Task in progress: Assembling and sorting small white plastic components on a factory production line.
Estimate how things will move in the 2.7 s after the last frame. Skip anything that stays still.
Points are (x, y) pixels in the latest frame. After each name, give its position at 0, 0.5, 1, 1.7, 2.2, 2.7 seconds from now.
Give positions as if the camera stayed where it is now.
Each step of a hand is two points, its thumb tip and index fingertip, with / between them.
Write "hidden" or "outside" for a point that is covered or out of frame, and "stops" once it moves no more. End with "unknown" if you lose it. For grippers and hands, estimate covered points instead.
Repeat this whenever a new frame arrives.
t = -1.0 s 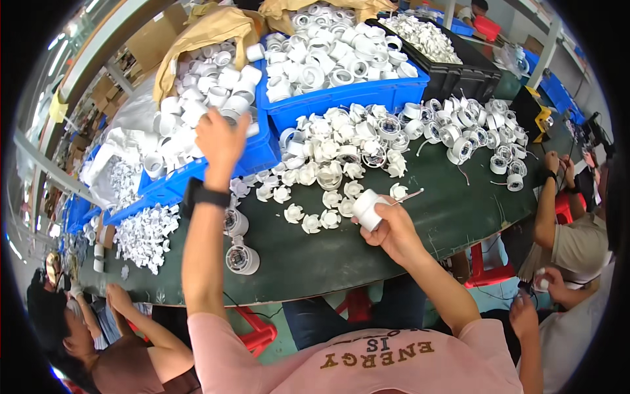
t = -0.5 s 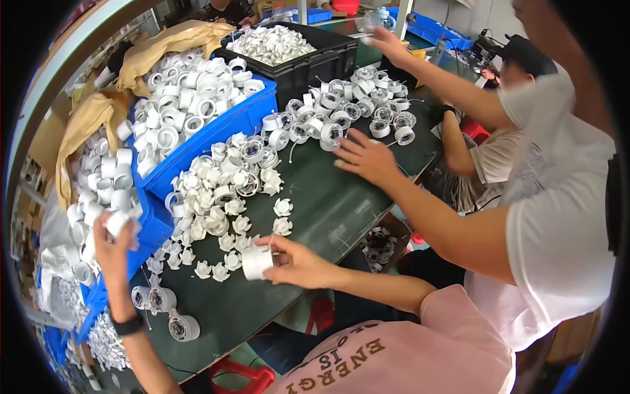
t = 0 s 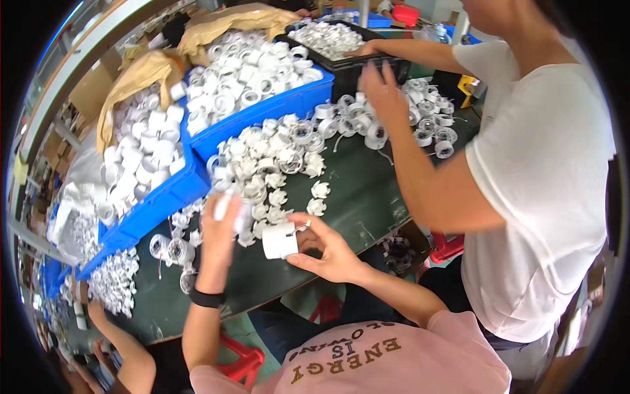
white cylindrical module with wire: (280, 240) (285, 272) (274, 267) (167, 311) stops
white hollow plastic housing: (233, 211) (219, 216) stops
white cylindrical module with wire: hidden hidden hidden (379, 127) (341, 178) (350, 173)
left hand: (236, 196)/(227, 191) (260, 274)/(269, 251) (275, 281)/(249, 252) (155, 310)/(149, 308) (324, 209)/(315, 194) (324, 179)/(318, 180)
right hand: (292, 258)/(288, 218) (296, 295)/(287, 249) (288, 289)/(283, 251) (373, 130)/(386, 110) (341, 180)/(339, 164) (354, 178)/(353, 162)

